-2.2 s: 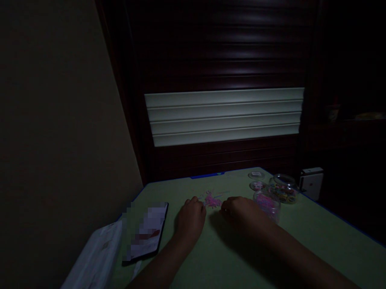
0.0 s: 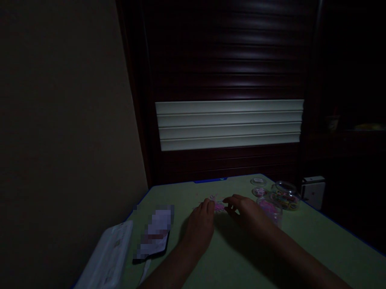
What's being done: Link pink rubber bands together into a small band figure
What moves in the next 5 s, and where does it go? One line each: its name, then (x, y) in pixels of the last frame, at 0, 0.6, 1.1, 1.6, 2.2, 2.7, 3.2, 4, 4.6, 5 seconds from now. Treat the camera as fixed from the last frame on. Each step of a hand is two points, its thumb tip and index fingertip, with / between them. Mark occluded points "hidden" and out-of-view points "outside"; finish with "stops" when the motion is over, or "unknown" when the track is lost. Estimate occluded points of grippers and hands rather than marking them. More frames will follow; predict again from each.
left hand: (208, 213)/(214, 211) (211, 216)/(218, 212) (211, 216)/(219, 212) (209, 215)/(217, 210) (209, 214)/(216, 211) (202, 208)/(205, 211) (204, 211)/(207, 214) (204, 209)/(207, 213) (200, 211)/(206, 210) (209, 212)/(216, 209)
right hand: (231, 209)/(222, 203) (233, 209)/(228, 213) (253, 202)/(247, 205) (273, 198)/(270, 201) (270, 196)/(266, 199) (236, 213)/(235, 218) (236, 218)/(234, 222) (235, 217)/(234, 221) (234, 213)/(234, 218) (235, 208)/(231, 211)

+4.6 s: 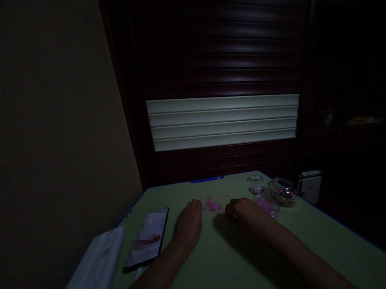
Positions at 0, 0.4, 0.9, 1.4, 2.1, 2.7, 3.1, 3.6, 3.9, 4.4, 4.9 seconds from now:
left hand: (196, 213)/(202, 211) (204, 214)/(212, 210) (208, 216)/(216, 212) (209, 217)/(218, 213) (210, 216)/(218, 211) (209, 216)/(217, 212) (207, 216)/(216, 212) (207, 216)/(215, 212) (208, 216)/(216, 211) (207, 216)/(216, 211) (206, 213)/(211, 214)
right hand: (230, 214)/(230, 219) (231, 209)/(227, 212) (229, 213)/(222, 211) (230, 215)/(224, 214) (231, 211)/(228, 218) (245, 206)/(237, 208) (262, 200)/(258, 198) (267, 198)/(263, 199) (270, 198)/(262, 199) (269, 198)/(262, 199) (241, 202)/(241, 209)

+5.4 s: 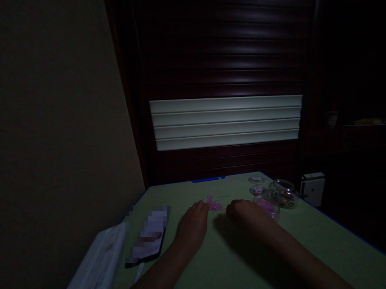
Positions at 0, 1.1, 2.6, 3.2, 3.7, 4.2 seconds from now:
left hand: (204, 212)/(208, 214) (200, 211)/(203, 214) (202, 211)/(204, 215) (203, 211)/(205, 216) (212, 214)/(216, 213) (214, 216)/(218, 213)
right hand: (234, 214)/(233, 219) (235, 216)/(233, 222) (235, 217)/(234, 223) (235, 215)/(233, 220) (230, 209)/(223, 203) (230, 209)/(221, 206)

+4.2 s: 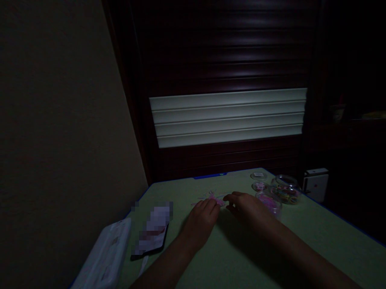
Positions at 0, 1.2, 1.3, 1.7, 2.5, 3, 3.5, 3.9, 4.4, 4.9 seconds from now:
small pink rubber band: (222, 204) (227, 204) (231, 202) hidden hidden hidden hidden hidden hidden hidden
left hand: (216, 211)/(220, 209) (216, 213)/(220, 213) (217, 213)/(220, 213) (216, 212)/(219, 212) (215, 212)/(219, 213) (215, 212)/(218, 213) (214, 212)/(217, 213) (206, 209)/(209, 213) (208, 207)/(208, 211) (207, 205)/(207, 210)
right hand: (231, 205)/(223, 202) (237, 205)/(232, 209) (241, 203)/(235, 205) (260, 196)/(255, 194) (265, 193)/(262, 194) (260, 195)/(253, 195) (237, 214)/(235, 217) stops

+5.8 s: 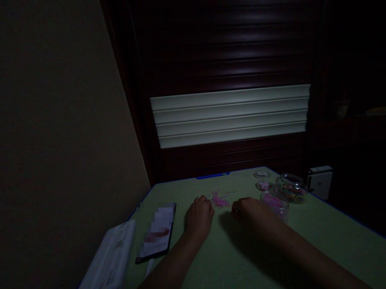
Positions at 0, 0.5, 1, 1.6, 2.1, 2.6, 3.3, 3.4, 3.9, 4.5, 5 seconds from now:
small pink rubber band: hidden hidden hidden (227, 199) (229, 200) (228, 201) (241, 193) (247, 190) hidden hidden hidden
left hand: (209, 206)/(211, 211) (207, 204)/(212, 205) (216, 207)/(223, 205) (221, 209)/(226, 206) (221, 208)/(227, 207) (222, 208)/(227, 207) (222, 208)/(226, 208) stops
right hand: (240, 212)/(238, 218) (240, 213)/(237, 218) (235, 199)/(230, 199) (232, 200)/(228, 197) (235, 200)/(230, 202) (236, 198)/(232, 202) (251, 193)/(245, 194) (257, 192)/(250, 191) (266, 193)/(262, 190) (267, 194)/(264, 192) (266, 192)/(261, 190)

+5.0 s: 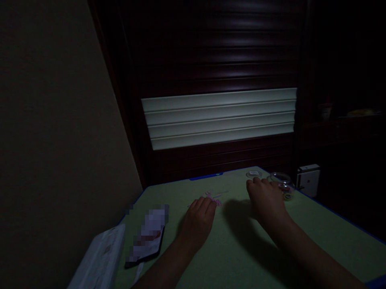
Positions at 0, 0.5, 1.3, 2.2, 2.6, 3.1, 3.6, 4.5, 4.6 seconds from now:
left hand: (212, 208)/(216, 209) (211, 208)/(215, 208) (206, 209)/(208, 211) (207, 207)/(209, 210) (207, 207)/(209, 210) (205, 206)/(208, 209) (200, 204)/(206, 206) (209, 207)/(214, 205) (210, 208)/(215, 205)
right hand: (256, 191)/(251, 189) (241, 197)/(236, 198) (233, 205)/(230, 209) (231, 205)/(229, 210) (231, 204)/(230, 209) (230, 203)/(230, 209) (230, 204)/(230, 210) (226, 208)/(223, 200) (225, 209)/(223, 202)

